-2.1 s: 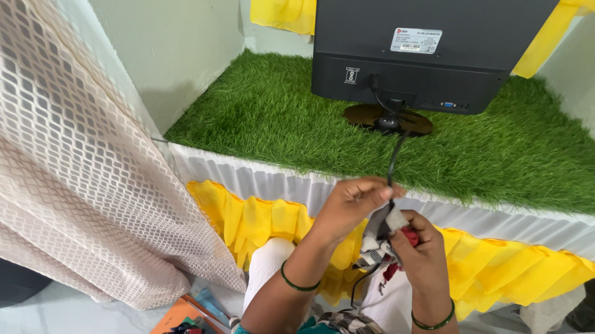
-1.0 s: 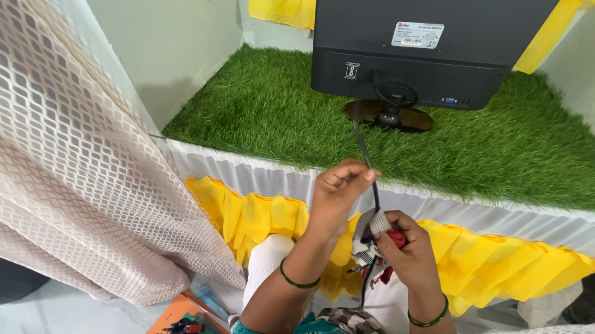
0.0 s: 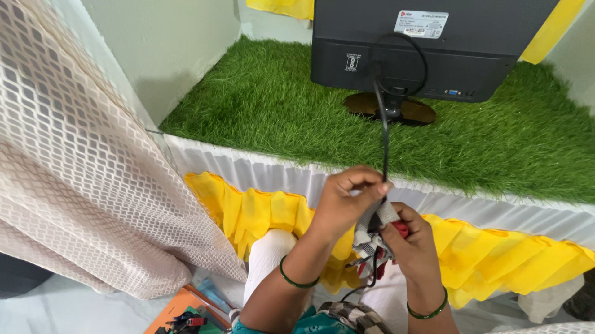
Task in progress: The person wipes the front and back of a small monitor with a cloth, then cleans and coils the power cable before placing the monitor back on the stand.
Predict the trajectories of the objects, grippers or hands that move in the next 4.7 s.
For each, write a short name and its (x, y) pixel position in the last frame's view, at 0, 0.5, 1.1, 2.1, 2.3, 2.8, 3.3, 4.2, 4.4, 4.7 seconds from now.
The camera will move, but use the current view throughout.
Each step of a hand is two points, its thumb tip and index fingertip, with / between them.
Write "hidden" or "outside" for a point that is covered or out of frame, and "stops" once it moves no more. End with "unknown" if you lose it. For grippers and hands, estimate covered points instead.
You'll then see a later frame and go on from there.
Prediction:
black power cable: (386, 158) (391, 150) (382, 142) (373, 155) (372, 149) (352, 136) (333, 129) (330, 125) (336, 121) (333, 120)
left hand: (385, 188)/(384, 188) (385, 186)/(385, 188) (375, 179)/(377, 181) (381, 187)/(383, 192) (380, 186)/(384, 188) (376, 183)/(382, 183) (374, 184)/(381, 187) (366, 178)/(372, 178) (385, 195)/(387, 199) (370, 179)/(377, 180)

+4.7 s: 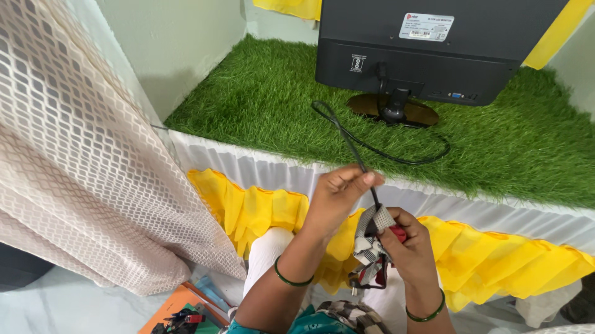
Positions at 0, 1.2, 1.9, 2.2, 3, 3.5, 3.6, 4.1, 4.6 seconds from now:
black power cable: (336, 122) (336, 119) (335, 112) (335, 111) (330, 107) (328, 105) (327, 103) (329, 98) (327, 103)
red, grey and white patterned cloth: (374, 240) (372, 242) (375, 244) (374, 244) (392, 238) (402, 250) (414, 236) (398, 234) (417, 237)
left hand: (372, 181)/(378, 182) (371, 187)/(376, 189) (366, 183)/(374, 186) (367, 180)/(376, 186) (368, 200)/(358, 185) (391, 234)/(393, 229) (383, 226)/(385, 223) (387, 228)/(384, 227) (387, 226)/(390, 220)
right hand: (381, 231)/(379, 218) (378, 231)/(376, 218) (382, 230)/(380, 217) (379, 232)/(376, 219) (399, 221)/(399, 214) (434, 210)/(428, 203) (453, 212)/(442, 205) (407, 230)/(406, 217) (444, 228)/(451, 218)

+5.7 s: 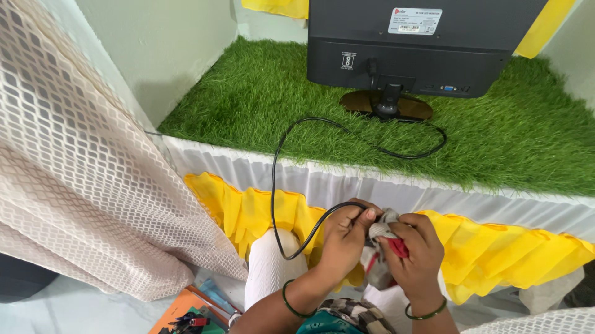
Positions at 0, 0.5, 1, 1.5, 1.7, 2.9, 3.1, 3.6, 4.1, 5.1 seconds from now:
black power cable: (318, 119) (317, 120) (321, 125) (321, 129) (321, 127) (323, 131) (322, 133) (323, 133) (323, 134) (326, 139)
red, grey and white patterned cloth: (385, 241) (375, 237) (391, 252) (388, 240) (389, 237) (395, 237) (395, 225) (391, 227) (383, 225) (453, 180)
left hand: (372, 211)/(378, 218) (368, 212)/(374, 213) (370, 213)/(376, 213) (369, 217)/(373, 212) (365, 214)/(370, 211) (354, 211)/(361, 209) (361, 214)/(366, 212) (361, 212)/(369, 212) (373, 221)/(375, 224) (361, 205)/(367, 205)
right hand: (382, 238)/(394, 227) (394, 238)/(380, 224) (417, 226)/(417, 218) (405, 235)/(405, 219) (409, 236)/(408, 221) (382, 241)/(400, 229) (383, 238)/(387, 225) (383, 254)/(392, 245) (417, 243)/(392, 226) (477, 174)/(481, 172)

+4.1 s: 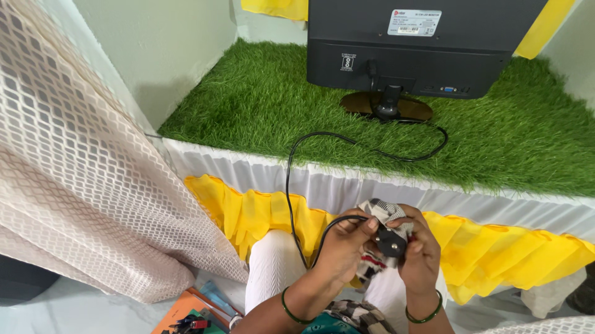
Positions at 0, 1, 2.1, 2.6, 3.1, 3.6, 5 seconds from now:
black power cable: (322, 134) (324, 139) (373, 176) (376, 175) (359, 196) (344, 203) (466, 171)
red, grey and white patterned cloth: (383, 225) (452, 178) (505, 118) stops
left hand: (372, 221)/(374, 224) (360, 204)/(366, 205) (404, 123)/(415, 118) (401, 93)/(393, 92) (390, 123)/(387, 109) (402, 88)/(383, 88) (398, 103)/(396, 81)
right hand: (417, 242)/(392, 226) (476, 172)/(480, 170) (512, 60)/(513, 54) (516, 85)/(521, 82) (404, 102)/(398, 96) (447, 64)/(441, 59) (424, 99)/(417, 74)

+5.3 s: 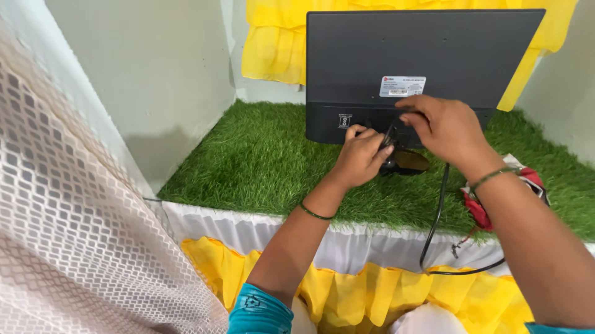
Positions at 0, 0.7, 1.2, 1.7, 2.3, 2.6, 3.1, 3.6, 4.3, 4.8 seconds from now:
black power cable: (439, 204) (418, 232) (391, 147) (380, 126) (386, 134) (390, 141) (377, 131) (372, 129) (385, 137) (386, 141)
left hand: (391, 148)/(385, 147) (386, 137)/(391, 132) (401, 163)/(392, 146) (383, 139)/(386, 147) (392, 147)/(393, 141) (398, 161)/(390, 151) (378, 136)/(382, 150) (373, 132)/(378, 149) (391, 152)/(393, 144) (395, 156)/(387, 155)
right hand: (404, 116)/(402, 104) (378, 171)/(380, 161) (416, 150)/(407, 123) (387, 126)/(378, 106) (386, 189)/(387, 172) (411, 147)/(405, 131) (393, 126)/(382, 100) (423, 113)/(419, 114) (384, 182)/(388, 172) (416, 121)/(409, 112)

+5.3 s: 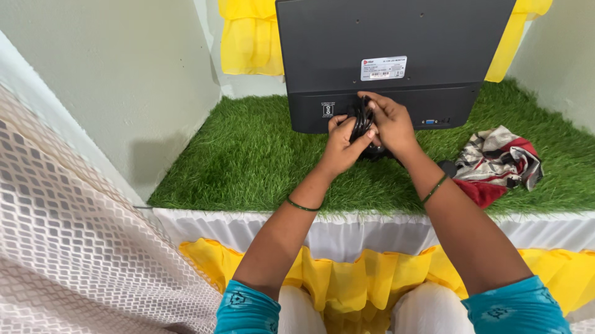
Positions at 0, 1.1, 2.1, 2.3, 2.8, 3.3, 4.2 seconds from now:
black power cable: (363, 119) (371, 122) (372, 115) (372, 114) (373, 122) (377, 123) (379, 122)
left hand: (373, 132)/(376, 130) (384, 148)/(378, 130) (381, 140)/(376, 120) (382, 137)/(379, 113) (371, 126)/(363, 123) (370, 128)/(370, 107) (380, 134)/(371, 113)
right hand: (370, 109)/(361, 99) (417, 147)/(421, 139) (388, 118)/(390, 104) (387, 121)/(391, 105) (376, 132)/(381, 113) (380, 132)/(382, 115) (385, 132)/(389, 107)

